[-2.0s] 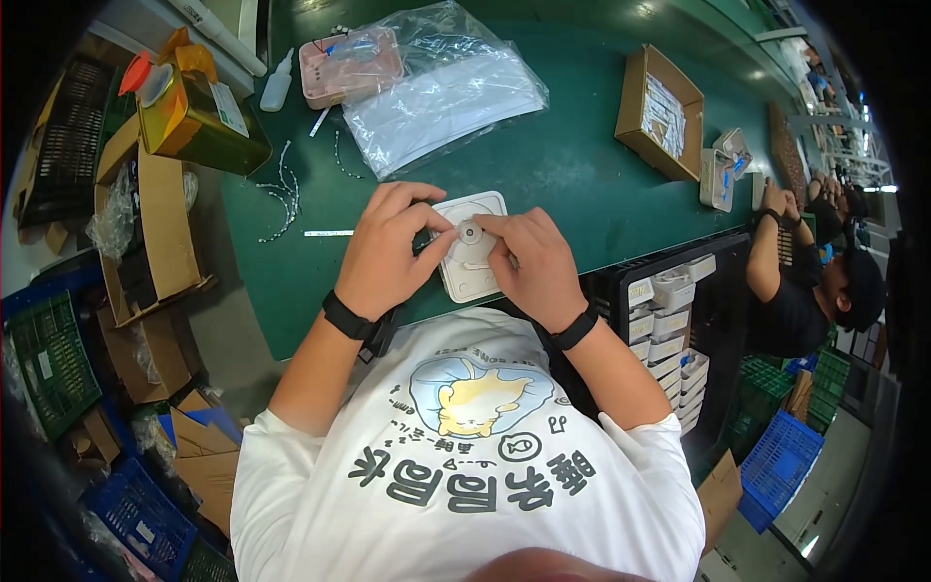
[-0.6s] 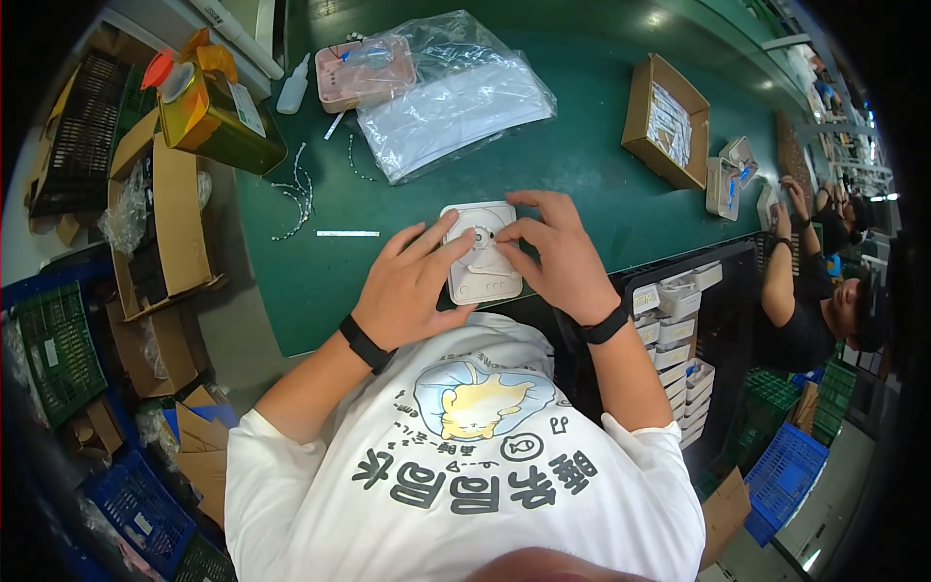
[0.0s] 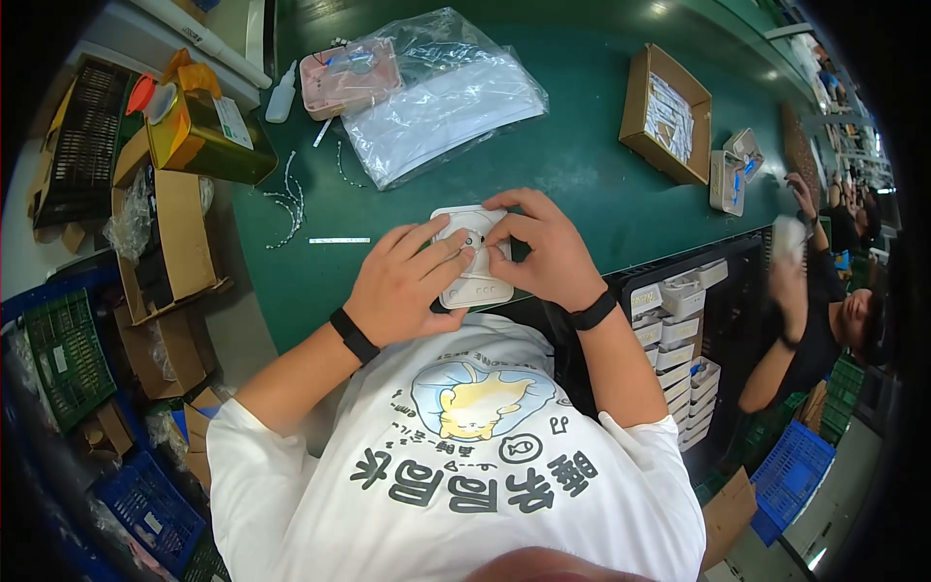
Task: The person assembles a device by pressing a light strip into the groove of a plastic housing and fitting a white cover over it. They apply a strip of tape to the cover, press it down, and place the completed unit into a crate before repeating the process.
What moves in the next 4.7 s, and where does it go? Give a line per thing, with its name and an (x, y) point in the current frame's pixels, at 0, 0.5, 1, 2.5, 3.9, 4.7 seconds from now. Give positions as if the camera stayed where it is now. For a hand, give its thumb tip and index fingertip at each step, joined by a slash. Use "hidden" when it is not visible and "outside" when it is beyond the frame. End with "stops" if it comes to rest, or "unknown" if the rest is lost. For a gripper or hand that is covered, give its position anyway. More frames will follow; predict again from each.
white square plastic housing: (473, 256) (472, 256) (471, 255) (458, 250) (742, 167) (742, 167)
white square plastic housing: hidden hidden hidden (663, 374) (615, 363) (483, 247)
left hand: (454, 304)/(468, 255) (454, 306)/(470, 256) (457, 302)/(475, 252) (443, 289)/(459, 223) (479, 253)/(485, 238) (459, 251)/(440, 199)
right hand: (494, 250)/(496, 243) (491, 253)/(493, 243) (486, 251)/(490, 238) (481, 286)/(480, 225) (617, 392)/(647, 347) (494, 228)/(518, 189)

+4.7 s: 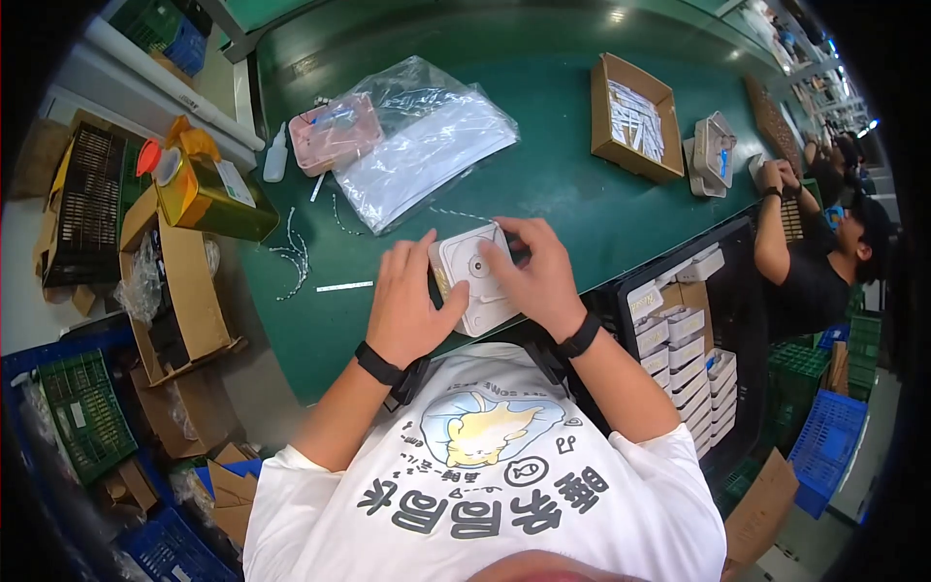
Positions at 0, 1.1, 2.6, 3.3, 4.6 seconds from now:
thin white light strip: (463, 215) (479, 272) (481, 304) (515, 286) (462, 269)
left hand: (457, 286)/(433, 239) (467, 297)/(451, 246) (467, 298)/(449, 246) (466, 296)/(449, 246) (471, 275)/(471, 259)
right hand: (486, 259)/(503, 219) (503, 279)/(508, 262) (505, 291)/(500, 279) (497, 283)/(502, 271) (488, 272)/(492, 251)

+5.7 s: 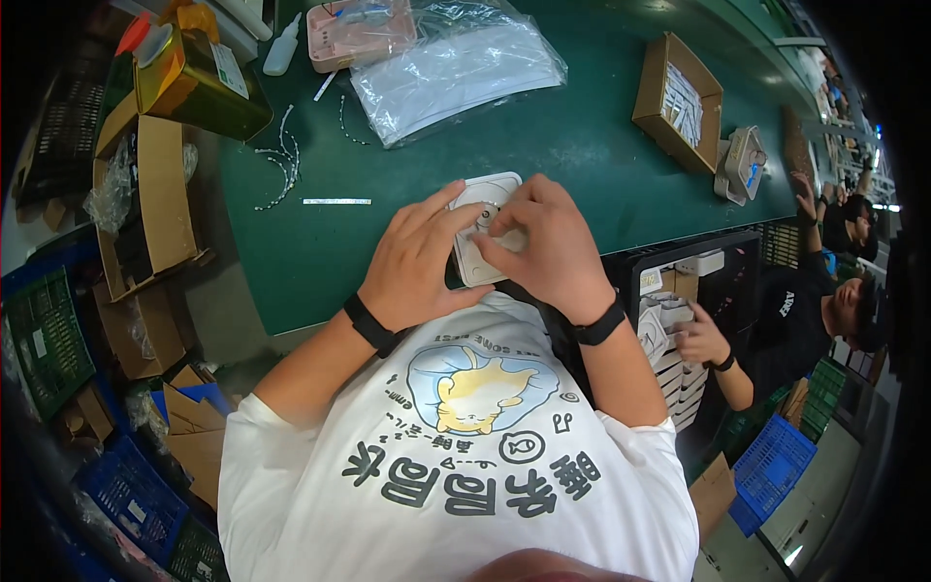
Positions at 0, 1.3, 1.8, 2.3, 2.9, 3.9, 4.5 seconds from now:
white square plastic housing: (486, 230) (474, 226) (470, 231) (464, 228) (637, 190) (733, 159) (733, 159)
white square plastic housing: (653, 336) (653, 336) (653, 336) (653, 336) (653, 336) (653, 336) (539, 205)
left hand: (486, 282)/(480, 210) (460, 247)/(461, 241) (463, 236)/(463, 219) (453, 228)/(449, 197) (479, 177)/(498, 177) (457, 223)/(468, 196) (507, 229)/(501, 182)
right hand: (502, 239)/(496, 223) (486, 246)/(506, 234) (490, 250)/(506, 235) (482, 258)/(497, 236) (606, 222)/(658, 145) (642, 349)/(662, 304) (520, 256)/(579, 197)

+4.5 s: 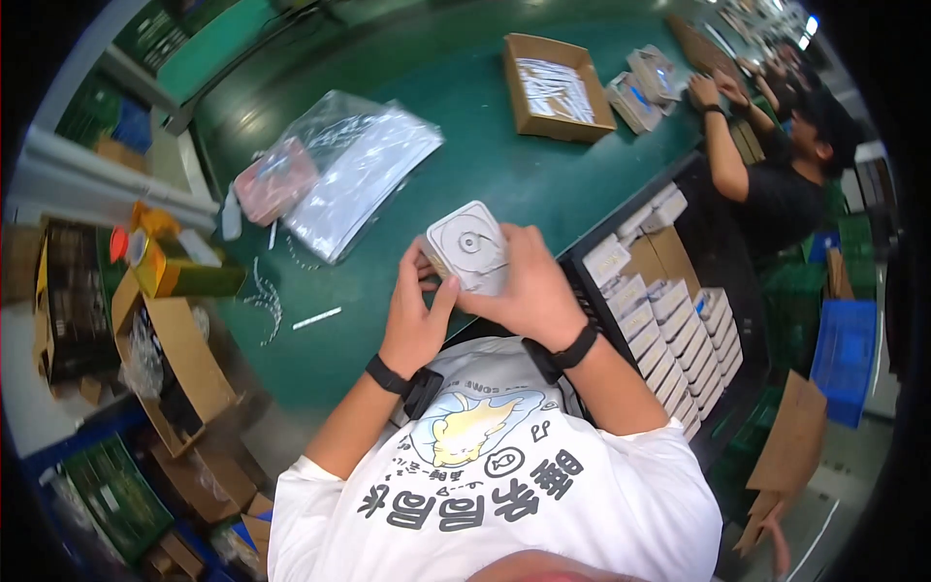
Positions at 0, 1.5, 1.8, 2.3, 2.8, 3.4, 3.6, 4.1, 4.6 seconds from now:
white square plastic housing: (470, 250) (442, 288) stops
thin white light strip: hidden (465, 303) (465, 288) (453, 303) (457, 286) (423, 295) (432, 291) (461, 284) (478, 292)
left hand: (454, 282)/(435, 247) (428, 291)/(418, 251) (431, 292)/(420, 251) (430, 292)/(418, 250) (431, 292)/(419, 250) (431, 293)/(419, 250) (435, 292)/(424, 256) (444, 289)/(437, 268) (430, 290)/(411, 256)
right hand: (474, 299)/(498, 226) (468, 282)/(459, 265) (466, 275)/(460, 260) (465, 280)/(454, 269) (464, 277)/(454, 268) (459, 283)/(451, 273) (458, 279)/(455, 267) (473, 283)/(465, 269) (456, 269)/(458, 260)

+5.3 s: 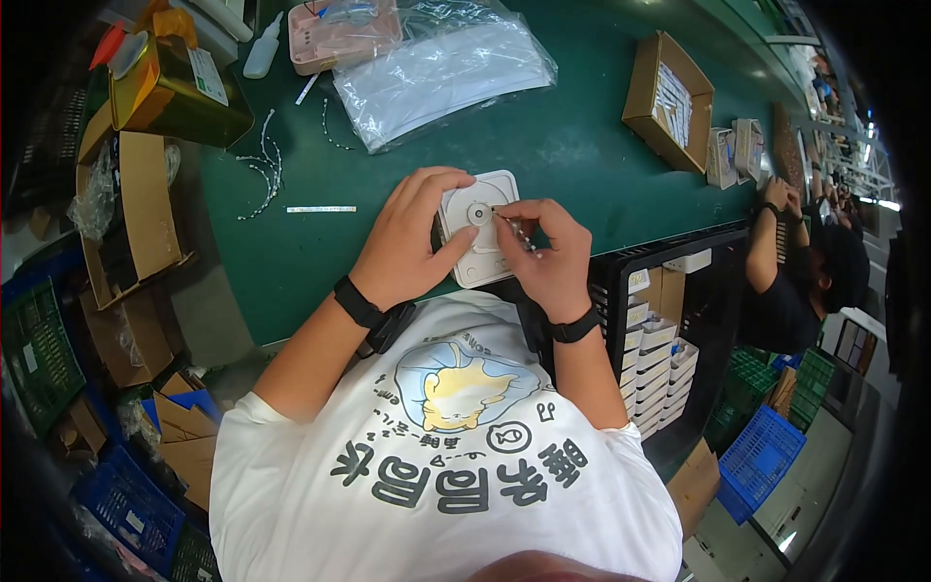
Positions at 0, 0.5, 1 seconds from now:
thin white light strip: (522, 237) (479, 211) hidden
left hand: (466, 230)/(465, 183) (480, 216)/(489, 185) (450, 225)/(447, 218)
right hand: (503, 224)/(503, 211) (497, 215)/(509, 184) (505, 235)/(481, 204)

